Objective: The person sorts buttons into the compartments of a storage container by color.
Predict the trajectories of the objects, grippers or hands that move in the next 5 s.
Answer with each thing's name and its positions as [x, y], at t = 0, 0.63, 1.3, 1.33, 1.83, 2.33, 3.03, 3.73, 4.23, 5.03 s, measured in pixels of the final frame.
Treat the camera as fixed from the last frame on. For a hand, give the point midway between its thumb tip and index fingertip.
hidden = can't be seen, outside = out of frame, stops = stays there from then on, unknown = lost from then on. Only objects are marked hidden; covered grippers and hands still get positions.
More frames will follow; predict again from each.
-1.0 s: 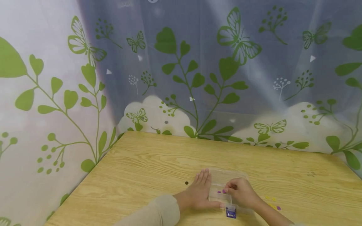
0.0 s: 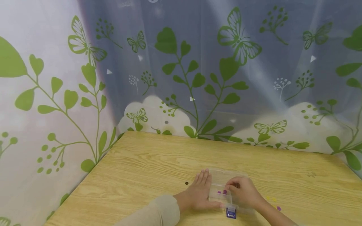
right hand: [223, 183] [230, 182] [236, 183] [237, 183] [244, 185] [254, 186] [269, 191] [272, 198] [272, 200] [271, 202]

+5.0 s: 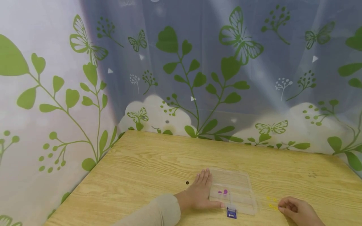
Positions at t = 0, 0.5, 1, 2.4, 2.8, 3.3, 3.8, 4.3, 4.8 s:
purple button: [279, 208] [280, 207] [280, 206] [271, 199] [265, 194] [258, 191] [250, 190] [240, 188] [231, 188]
right hand: [272, 202] [273, 200] [273, 199] [265, 192] [260, 190] [254, 187] [246, 186] [237, 183] [229, 183]

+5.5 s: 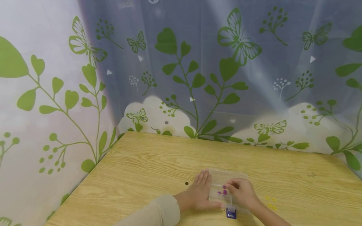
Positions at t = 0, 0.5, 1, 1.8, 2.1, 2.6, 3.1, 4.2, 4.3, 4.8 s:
purple button: [225, 187] [219, 188] [216, 191] [218, 195] stops
right hand: [222, 182] [217, 184] [214, 186] [224, 181] [230, 181] [241, 183] [253, 187] [267, 195] [267, 195] [267, 198]

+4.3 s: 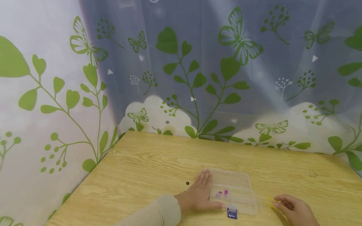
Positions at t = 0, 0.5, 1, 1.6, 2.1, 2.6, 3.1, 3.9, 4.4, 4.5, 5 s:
yellow button: [275, 208] [275, 208] [275, 207] [275, 207] [274, 207] [274, 206] [272, 204] [266, 199] [259, 194] [256, 193] [245, 193]
right hand: [269, 196] [268, 199] [269, 202] [269, 202] [270, 200] [270, 198] [268, 196] [262, 192] [255, 189] [253, 188] [244, 187]

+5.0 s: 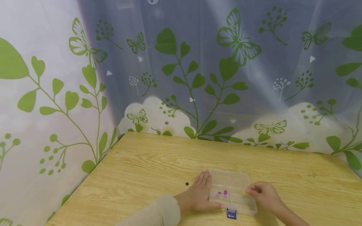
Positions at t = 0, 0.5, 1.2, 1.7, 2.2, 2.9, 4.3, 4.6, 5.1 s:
right hand: [243, 187] [240, 191] [241, 190] [245, 185] [252, 185] [264, 190] [265, 199] stops

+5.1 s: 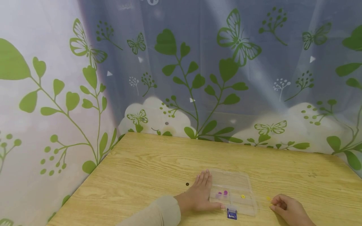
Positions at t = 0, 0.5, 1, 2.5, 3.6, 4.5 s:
yellow button: [270, 206] [271, 206] [270, 205] [264, 198] [250, 195] [246, 198]
right hand: [266, 200] [265, 199] [266, 198] [260, 190] [248, 189] [245, 192]

